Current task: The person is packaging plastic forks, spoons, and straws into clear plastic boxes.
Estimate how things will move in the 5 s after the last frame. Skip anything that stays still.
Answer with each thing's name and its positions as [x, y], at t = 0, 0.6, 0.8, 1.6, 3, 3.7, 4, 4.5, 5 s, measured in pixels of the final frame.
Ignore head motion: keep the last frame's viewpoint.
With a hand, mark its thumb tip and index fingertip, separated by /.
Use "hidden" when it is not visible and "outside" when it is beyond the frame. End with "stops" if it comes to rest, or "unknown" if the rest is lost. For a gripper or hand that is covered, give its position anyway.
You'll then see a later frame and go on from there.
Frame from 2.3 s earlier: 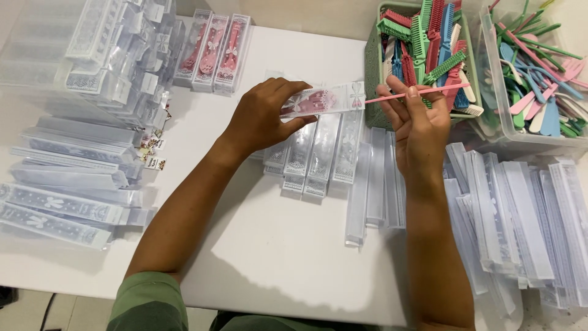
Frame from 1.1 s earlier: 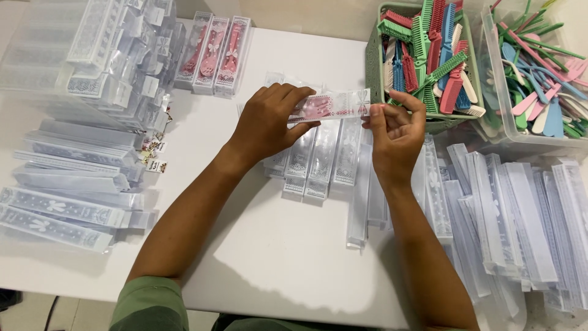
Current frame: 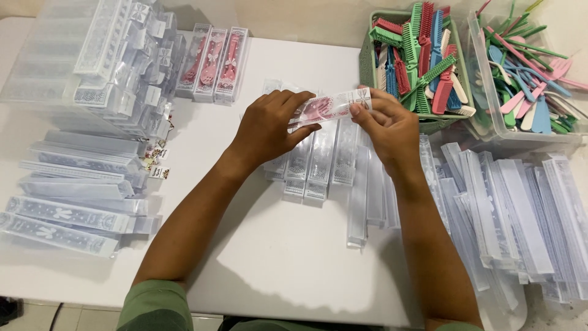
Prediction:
clear plastic packaging box: [312, 109] [305, 104] [307, 104] [304, 106] [304, 101] stops
pink plastic fork: [303, 112] [295, 105] stops
pink plastic straw: hidden hidden hidden hidden [442, 83] [418, 98] [419, 92] [417, 94] [407, 96]
left hand: [318, 130]/[310, 97] [311, 122]/[302, 91] [309, 123]/[301, 91] [308, 124]/[299, 93] [309, 121]/[298, 88] [312, 120]/[299, 86] [312, 118]/[298, 84] [312, 117]/[296, 84] [316, 118]/[297, 91]
right hand: [357, 107]/[356, 102] [524, 30]/outside [511, 57]/[537, 25] [501, 37]/[506, 26] [447, 87]/[457, 74] [440, 97]/[448, 96] [439, 91]/[447, 86] [437, 93]/[445, 88] [416, 93]/[423, 87]

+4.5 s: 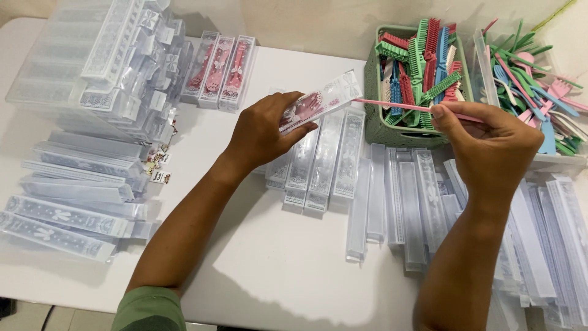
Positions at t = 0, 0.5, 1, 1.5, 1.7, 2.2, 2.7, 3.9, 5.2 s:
clear plastic packaging box: [308, 108] [308, 108] [311, 121] [313, 127] [316, 129] [320, 122] [318, 127] stops
pink plastic fork: [296, 112] [296, 114] [298, 122] [302, 127] stops
pink plastic straw: [421, 109] [411, 110] [384, 130] [337, 137] [321, 140] hidden hidden hidden hidden
left hand: [315, 127]/[301, 94] [319, 129]/[302, 101] [315, 142]/[313, 108] [320, 148]/[318, 112] [322, 149]/[320, 112] [328, 147]/[317, 107] [326, 148]/[316, 112] [322, 148]/[316, 111] [321, 147]/[318, 111]
right hand: [441, 109]/[449, 104] [420, 108]/[427, 103] [414, 126]/[418, 122] [379, 140]/[388, 114] [375, 139]/[387, 130] [383, 122]/[385, 105] [378, 145]/[367, 127] [355, 142]/[361, 127] [367, 129]/[368, 123]

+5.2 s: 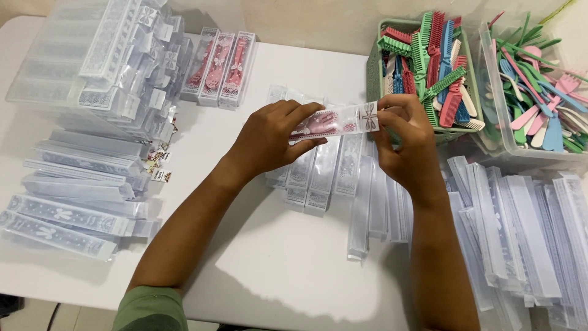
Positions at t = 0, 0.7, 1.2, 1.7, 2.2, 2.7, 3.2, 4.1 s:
clear plastic packaging box: [318, 123] [315, 120] [310, 122] [328, 71] [347, 64] [342, 62] [272, 39] [256, 67]
pink plastic fork: [304, 124] [302, 122] [301, 122] [326, 71] [345, 61] [340, 72] [271, 43] [255, 65]
left hand: [322, 144]/[319, 107] [321, 141]/[315, 106] [317, 142]/[316, 106] [319, 125]/[318, 86] [328, 132]/[332, 115] [327, 132]/[330, 119] [263, 91]/[262, 77] [255, 109]/[254, 85]
right hand: [370, 125]/[371, 120] [378, 117]/[395, 99] [370, 119]/[386, 95] [356, 133]/[359, 112] [340, 133]/[342, 119] [338, 134]/[343, 124] [323, 156]/[323, 123] [324, 164]/[324, 131]

